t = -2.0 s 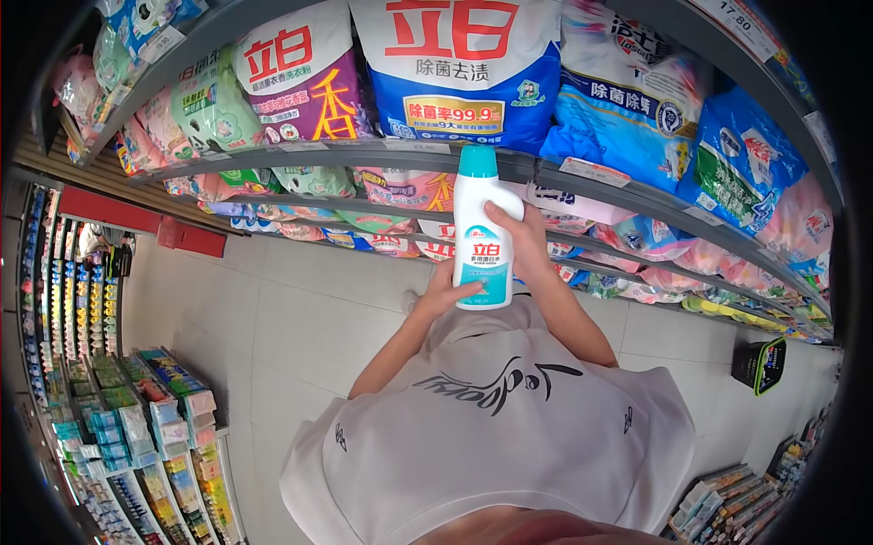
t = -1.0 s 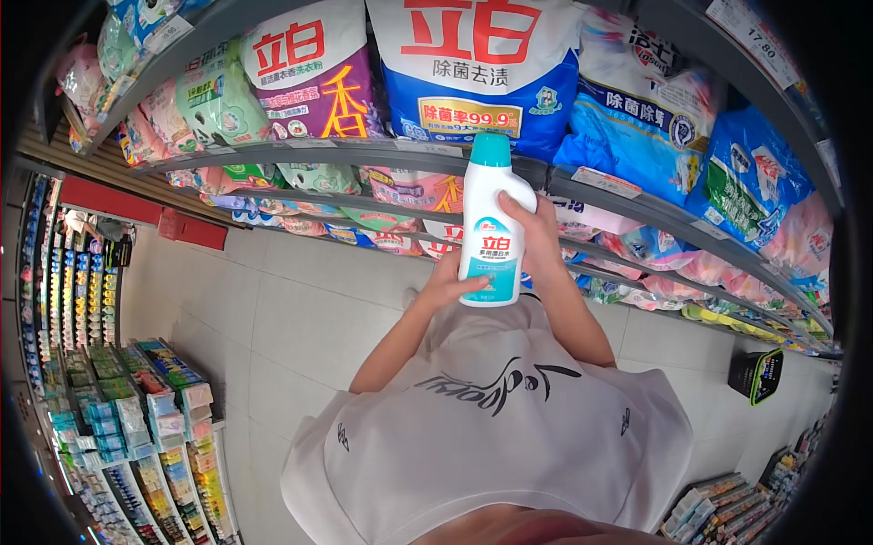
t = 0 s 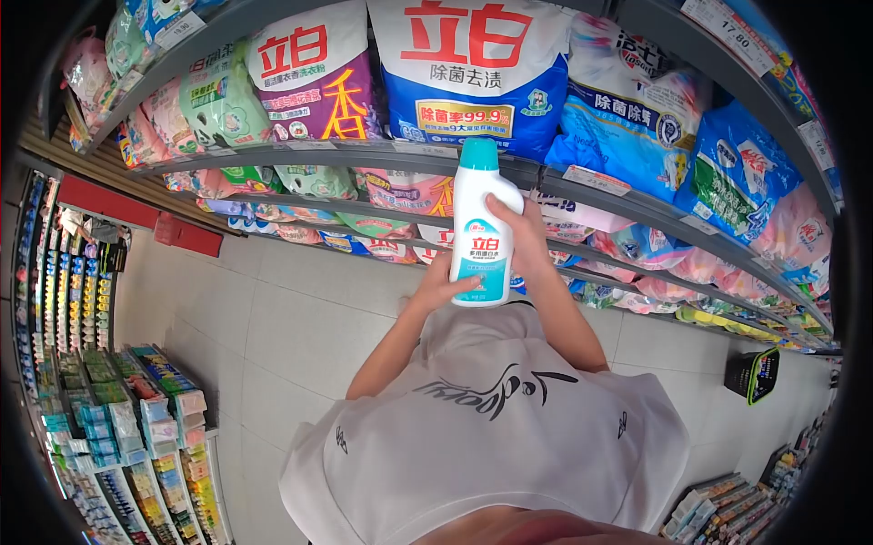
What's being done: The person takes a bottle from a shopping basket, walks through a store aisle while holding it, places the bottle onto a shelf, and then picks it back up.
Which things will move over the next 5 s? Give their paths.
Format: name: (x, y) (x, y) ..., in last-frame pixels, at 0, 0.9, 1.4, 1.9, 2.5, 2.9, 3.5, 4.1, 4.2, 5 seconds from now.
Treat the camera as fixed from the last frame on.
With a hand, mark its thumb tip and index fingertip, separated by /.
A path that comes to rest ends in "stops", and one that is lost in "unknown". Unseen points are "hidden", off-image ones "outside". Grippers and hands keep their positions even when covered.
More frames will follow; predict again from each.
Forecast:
white bleach bottle with teal cap: (483, 226) (458, 224) (454, 212) (452, 212) (456, 201) (481, 199) (513, 212) (469, 201) (461, 201) (412, 202)
left hand: (478, 281)/(479, 257) (453, 275)/(455, 248) (449, 266)/(452, 237) (447, 266)/(449, 240) (451, 260)/(454, 232) (470, 256)/(472, 226) (495, 264)/(500, 238) (459, 260)/(463, 230) (452, 259)/(456, 229) (414, 254)/(418, 231)
right hand: (490, 197)/(483, 192) (461, 195)/(455, 191) (461, 180)/(452, 178) (458, 183)/(450, 181) (464, 171)/(453, 170) (494, 169)/(485, 167) (533, 181)/(519, 178) (480, 174)/(472, 171) (470, 172)/(462, 170) (412, 171)/(406, 174)

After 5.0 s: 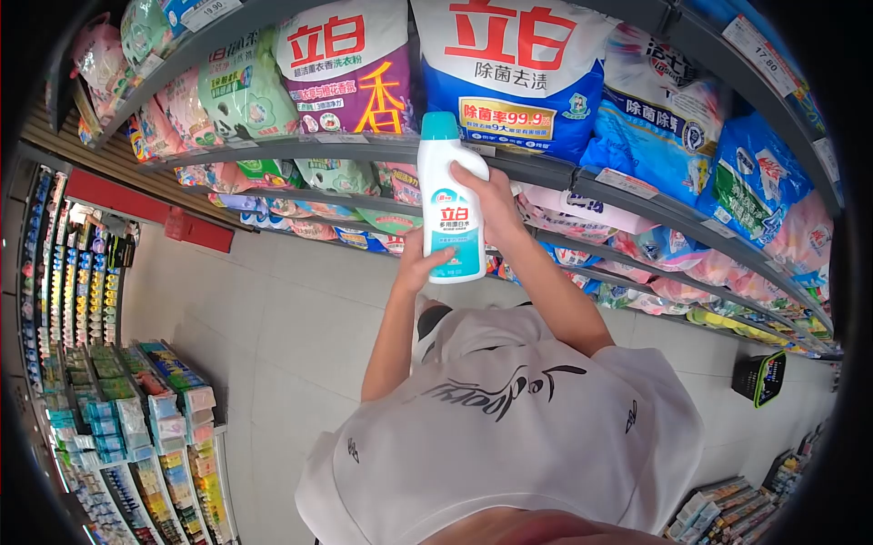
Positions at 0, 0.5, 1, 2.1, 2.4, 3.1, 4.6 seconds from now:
white bleach bottle with teal cap: (452, 199) (481, 201) (518, 201) (529, 204) (508, 200) (484, 193) (247, 253)
left hand: (451, 251)/(454, 228) (476, 256)/(480, 231) (505, 259)/(509, 233) (513, 258)/(518, 232) (491, 258)/(499, 230) (467, 249)/(476, 225) (269, 289)/(272, 269)
right hand: (455, 167)/(446, 171) (490, 169)/(480, 167) (534, 173)/(522, 171) (549, 176)/(539, 172) (524, 172)/(517, 169) (492, 166)/(490, 161) (227, 242)/(233, 235)

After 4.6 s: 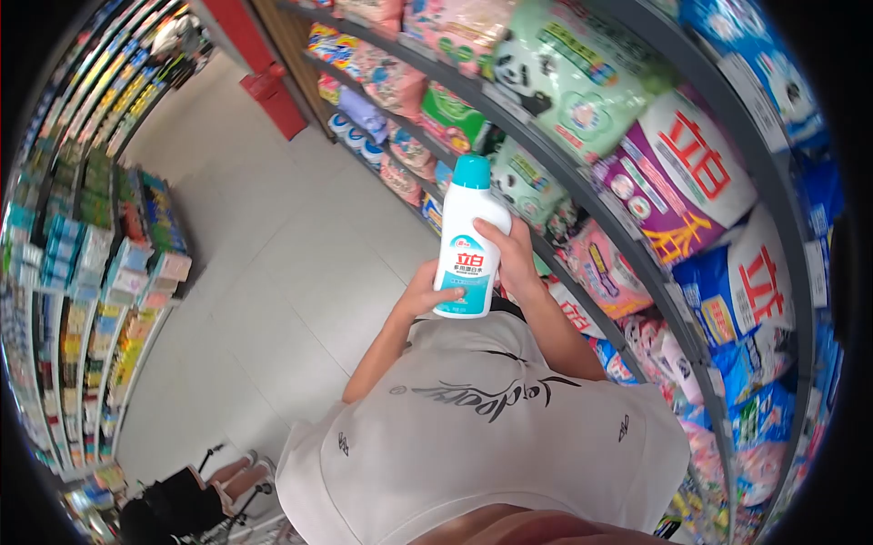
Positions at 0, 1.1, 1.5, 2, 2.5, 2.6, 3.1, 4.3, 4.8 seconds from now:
white bleach bottle with teal cap: (469, 241) (335, 86) (311, 70) (299, 59) (260, 40) (258, 37) (267, 12) outside outside
left hand: (462, 292)/(466, 267) (340, 131)/(347, 121) (317, 104)/(324, 97) (297, 87)/(305, 82) (252, 64)/(264, 58) (249, 60)/(261, 53) (261, 33)/(268, 24) outside outside
right hand: (478, 223)/(472, 211) (340, 72)/(337, 73) (322, 85)/(318, 82) (299, 76)/(302, 76) (254, 59)/(263, 52) (251, 58)/(262, 50) (257, 30)/(274, 20) outside outside

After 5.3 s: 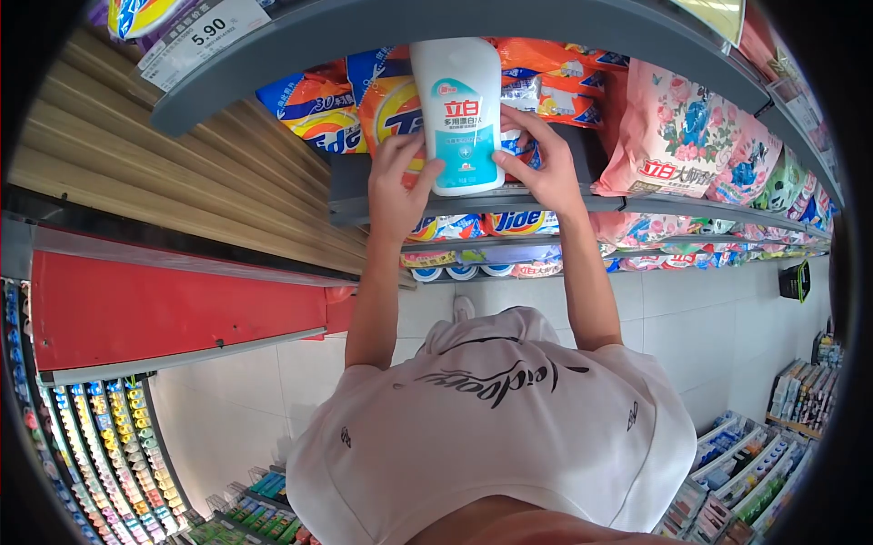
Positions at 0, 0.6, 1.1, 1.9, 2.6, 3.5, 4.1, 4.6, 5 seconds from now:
left hand: (439, 162)/(423, 139) (436, 167)/(421, 144) (418, 162)/(419, 149) (400, 140)/(410, 140) (400, 149)/(406, 147) (399, 148)/(406, 147) (398, 148)/(405, 147) (402, 150)/(404, 150) (405, 151)/(406, 150)
right hand: (497, 157)/(504, 111) (508, 150)/(505, 125) (514, 134)/(507, 125) (510, 135)/(506, 127) (511, 136)/(506, 127) (507, 137)/(505, 128) (510, 119)/(507, 122) (512, 131)/(509, 128) (509, 137)/(508, 130)

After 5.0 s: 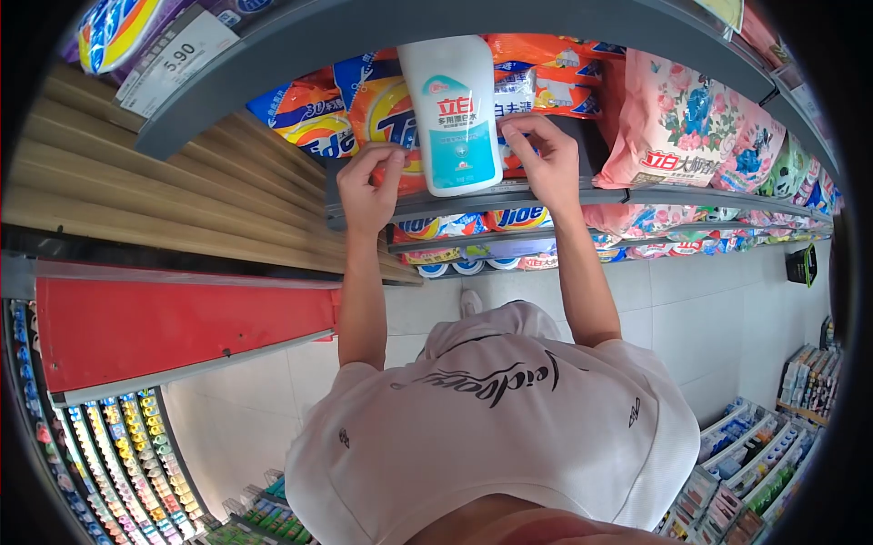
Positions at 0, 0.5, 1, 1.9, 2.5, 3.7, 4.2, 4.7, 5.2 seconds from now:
white bleach bottle with teal cap: (453, 94) (453, 94) (453, 94) (453, 94) (453, 94) (484, 172) (545, 295) (576, 331) (551, 347)
left hand: (399, 154)/(399, 153) (405, 158)/(407, 158) (403, 158)/(409, 157) (401, 150)/(408, 152) (410, 154)/(409, 145) (474, 225)/(456, 195) (499, 304)/(502, 289) (538, 339)/(543, 329) (527, 378)/(530, 372)
right hand: (505, 134)/(504, 127) (494, 137)/(500, 124) (497, 137)/(500, 126) (497, 132)/(499, 126) (500, 144)/(502, 132) (492, 229)/(508, 167) (542, 333)/(549, 284) (573, 364)/(576, 319) (560, 373)/(557, 332)

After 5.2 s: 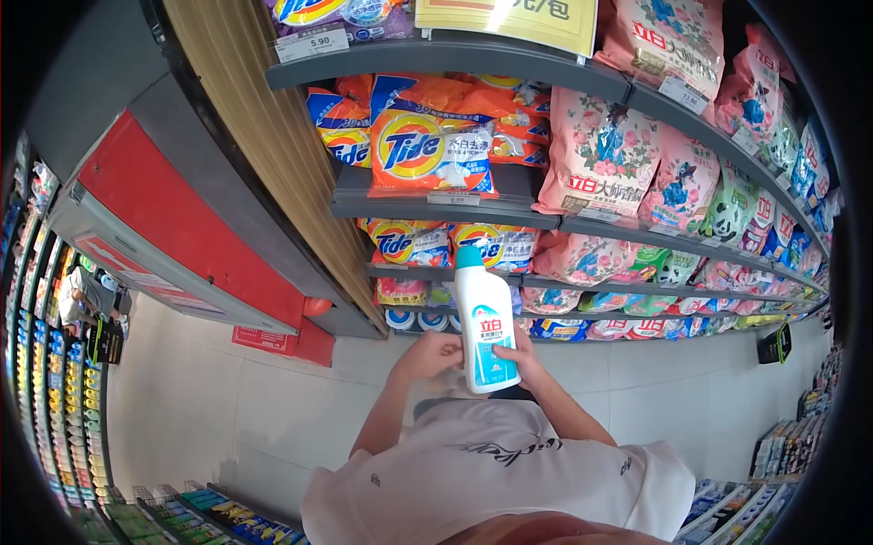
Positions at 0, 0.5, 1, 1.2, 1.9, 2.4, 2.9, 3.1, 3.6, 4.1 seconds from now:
white bleach bottle with teal cap: (486, 320) (526, 330) (551, 329) (549, 329) (540, 323) (536, 320) (535, 315) (537, 313) (542, 308) (544, 306)
left hand: (464, 354)/(468, 352) (496, 362)/(496, 359) (517, 363)/(516, 362) (510, 365)/(515, 363) (510, 365)/(514, 354) (508, 360)/(511, 351) (506, 358)/(511, 351) (507, 356)/(509, 351) (507, 351)/(509, 348) (509, 344)/(508, 343)
right hand: (494, 349)/(494, 320) (532, 361)/(528, 326) (559, 357)/(547, 327) (557, 357)/(544, 327) (549, 352)/(540, 318) (545, 349)/(537, 315) (541, 346)/(537, 312) (542, 344)/(539, 308) (546, 338)/(543, 305) (544, 336)/(545, 302)

